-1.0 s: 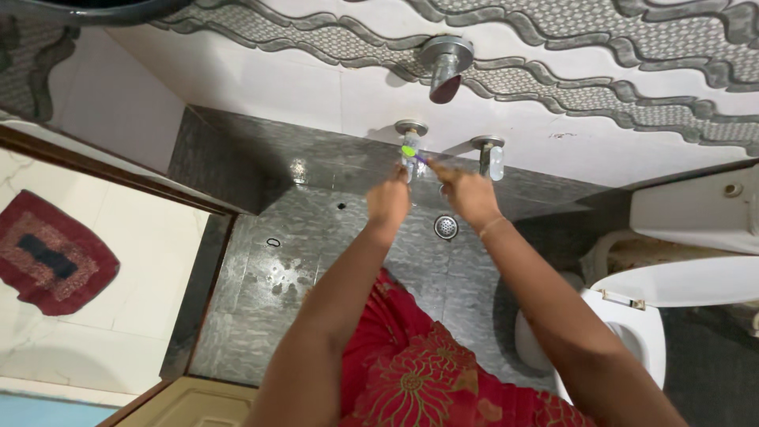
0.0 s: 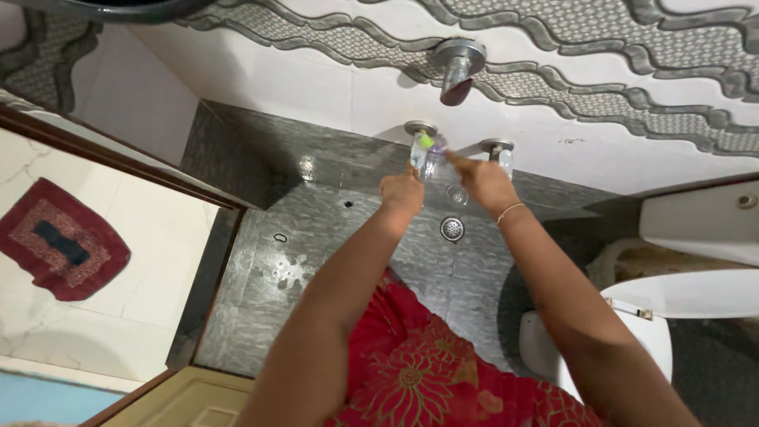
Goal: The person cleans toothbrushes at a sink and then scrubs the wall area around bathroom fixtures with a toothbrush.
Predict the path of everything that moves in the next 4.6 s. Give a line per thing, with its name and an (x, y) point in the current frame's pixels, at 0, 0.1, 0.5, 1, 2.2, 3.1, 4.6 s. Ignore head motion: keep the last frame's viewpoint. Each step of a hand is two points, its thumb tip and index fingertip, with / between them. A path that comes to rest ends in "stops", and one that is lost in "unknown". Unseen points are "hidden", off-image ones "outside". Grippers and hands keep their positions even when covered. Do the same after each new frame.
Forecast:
purple and green toothbrush: (446, 152) (437, 165) (437, 144) (447, 145) (531, 171) (534, 191) (514, 171)
left hand: (413, 191)/(412, 167) (414, 189)/(413, 165) (410, 190)/(406, 164) (408, 190)/(408, 163) (486, 206)/(498, 179) stops
right hand: (463, 175)/(446, 152) (459, 188)/(438, 160) (456, 157)/(436, 141) (467, 169)/(450, 148) (547, 199)/(533, 167) (554, 218)/(533, 186) (525, 195)/(517, 170)

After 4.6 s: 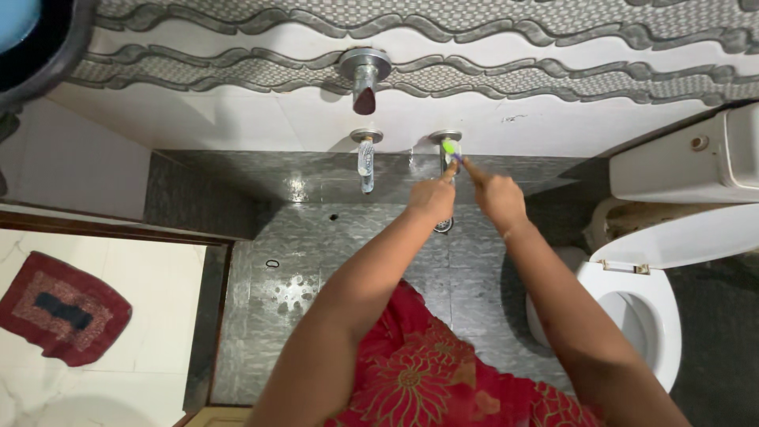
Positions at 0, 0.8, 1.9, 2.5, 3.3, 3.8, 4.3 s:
purple and green toothbrush: (461, 160) (470, 199) (463, 218) (471, 146) (490, 152) (477, 161) (469, 163)
left hand: (445, 202)/(449, 172) (455, 165)/(461, 149) (449, 164)/(448, 143) (447, 175)/(443, 170) (449, 179)/(446, 151) (440, 178)/(445, 158) (435, 176)/(445, 153)
right hand: (478, 181)/(464, 159) (477, 223)/(476, 200) (483, 230)/(462, 217) (485, 150)/(475, 141) (499, 164)/(496, 155) (486, 175)/(481, 168) (477, 179)/(472, 172)

